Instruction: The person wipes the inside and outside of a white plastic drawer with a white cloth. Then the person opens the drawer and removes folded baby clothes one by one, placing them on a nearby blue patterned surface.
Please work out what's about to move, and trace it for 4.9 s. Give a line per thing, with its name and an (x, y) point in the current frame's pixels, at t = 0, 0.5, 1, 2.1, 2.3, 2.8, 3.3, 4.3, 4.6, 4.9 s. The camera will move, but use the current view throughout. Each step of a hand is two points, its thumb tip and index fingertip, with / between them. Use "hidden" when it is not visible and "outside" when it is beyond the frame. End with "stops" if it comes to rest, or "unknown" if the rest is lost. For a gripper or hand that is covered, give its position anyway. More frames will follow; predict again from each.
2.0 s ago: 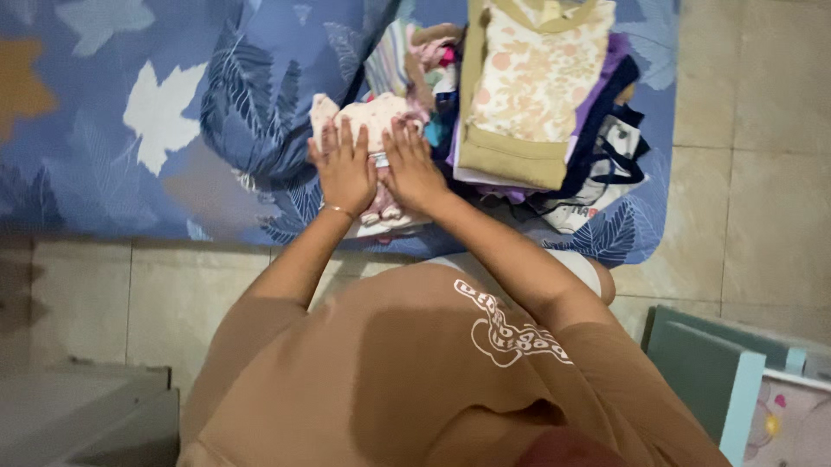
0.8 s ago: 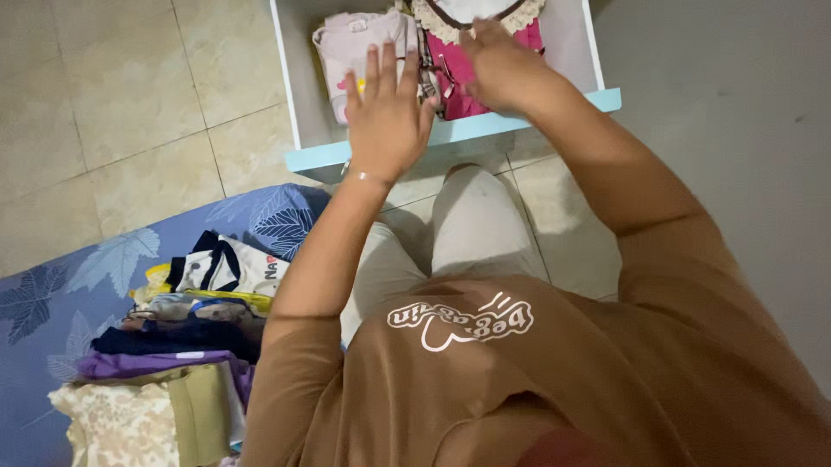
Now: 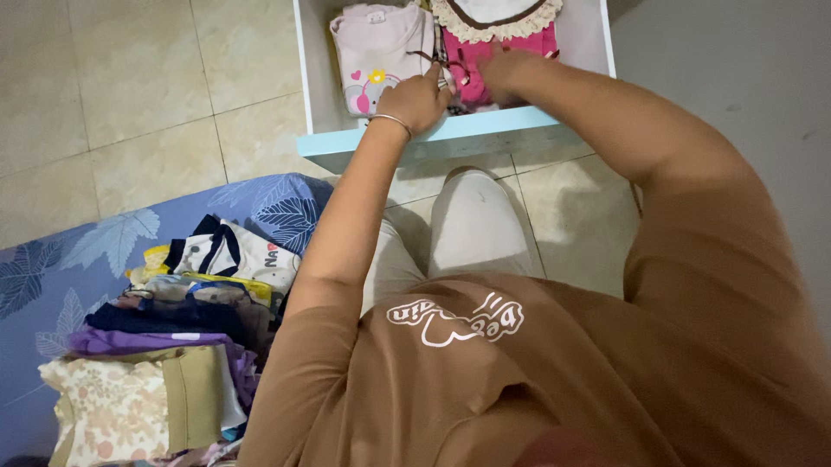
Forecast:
hot pink baby dress with lace collar: (500, 39) (500, 35) (489, 80) (214, 412) outside outside outside outside stops
left hand: (446, 93)/(433, 68) (416, 6)/(473, 34) (383, 49)/(453, 22) outside/(166, 408) outside outside outside outside (234, 378)/(166, 361) (372, 244)/(344, 196)
right hand: (503, 102)/(482, 64) (509, 26)/(487, 6) (610, 98)/(641, 3) (269, 323)/(248, 320) (211, 421)/(193, 415) outside outside outside (250, 351)/(206, 307) (379, 215)/(375, 162)

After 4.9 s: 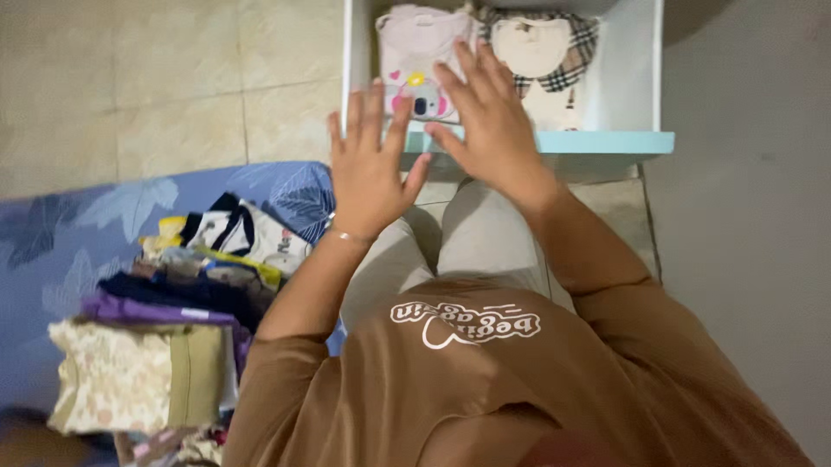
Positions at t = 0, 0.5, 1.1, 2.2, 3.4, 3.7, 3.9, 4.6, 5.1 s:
pale pink koala shirt: (422, 58) (422, 58) (465, 40) (489, 84) outside outside outside (235, 459) (235, 459)
left hand: (422, 157)/(404, 96) (450, 85)/(458, 50) (434, 97)/(439, 64) (421, 45)/(481, 30) outside outside outside outside (259, 279)/(197, 256)
right hand: (432, 130)/(440, 68) (453, 119)/(434, 85) (454, 98)/(436, 78) (588, 65)/(536, 41) (155, 442)/(136, 441) outside/(179, 454) (209, 464)/(173, 440) (226, 460)/(180, 465) (297, 235)/(266, 182)

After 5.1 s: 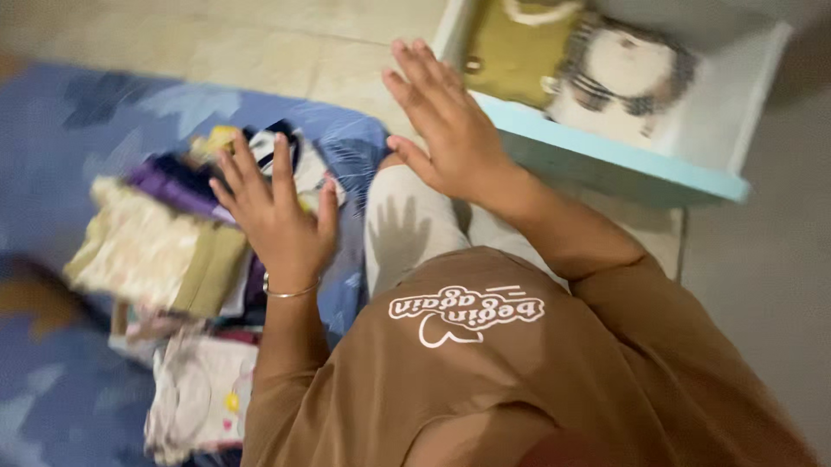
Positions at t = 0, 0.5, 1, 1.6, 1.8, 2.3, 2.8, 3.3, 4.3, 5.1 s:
mustard yellow baby cardigan: (519, 49) (519, 49) (545, 31) (553, 9) (582, 30) (539, 87) (264, 248) (197, 419) (208, 415) (208, 415)
left hand: (332, 183)/(281, 137) (547, 89)/(556, 35) (526, 80)/(534, 40) outside outside (434, 57)/(498, 35) (147, 333)/(190, 264) outside/(156, 459) (176, 441)/(122, 463) (449, 179)/(433, 123)
right hand: (391, 144)/(387, 71) (542, 82)/(543, 31) (544, 75)/(533, 47) (591, 60)/(569, 16) (788, 30)/outside (651, 45)/(584, 29) (290, 202)/(258, 193) (180, 389)/(167, 360) (181, 437)/(125, 429) (456, 169)/(466, 113)

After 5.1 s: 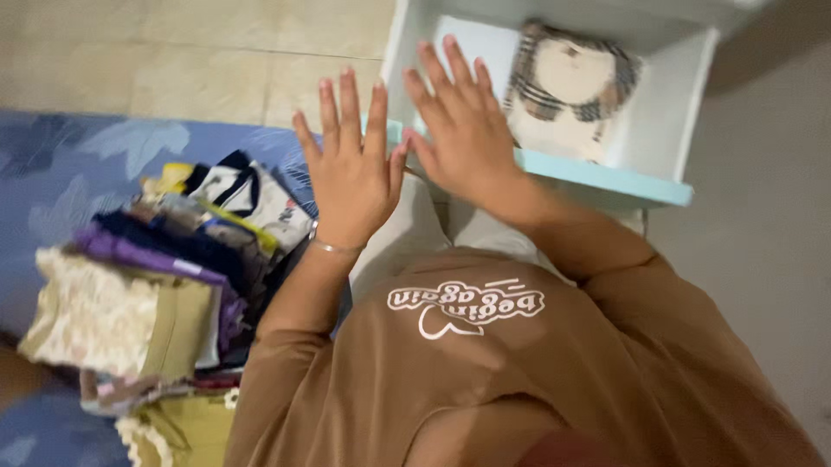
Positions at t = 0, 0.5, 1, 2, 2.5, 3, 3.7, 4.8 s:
cream baby outfit with plaid collar: (571, 91) (566, 65) (577, 66) (551, 98) (330, 142) (161, 429) (152, 438) (152, 438)
left hand: (403, 144)/(377, 84) (498, 83)/(511, 50) (533, 64)/(516, 85) (460, 11)/(529, 11) (152, 197)/(192, 149) outside outside (405, 184)/(373, 114)
right hand: (409, 134)/(410, 70) (531, 137)/(543, 65) (565, 77)/(561, 76) (686, 61)/(630, 30) (364, 62)/(304, 68) (154, 382)/(142, 383) (171, 461)/(123, 458) (484, 150)/(520, 100)

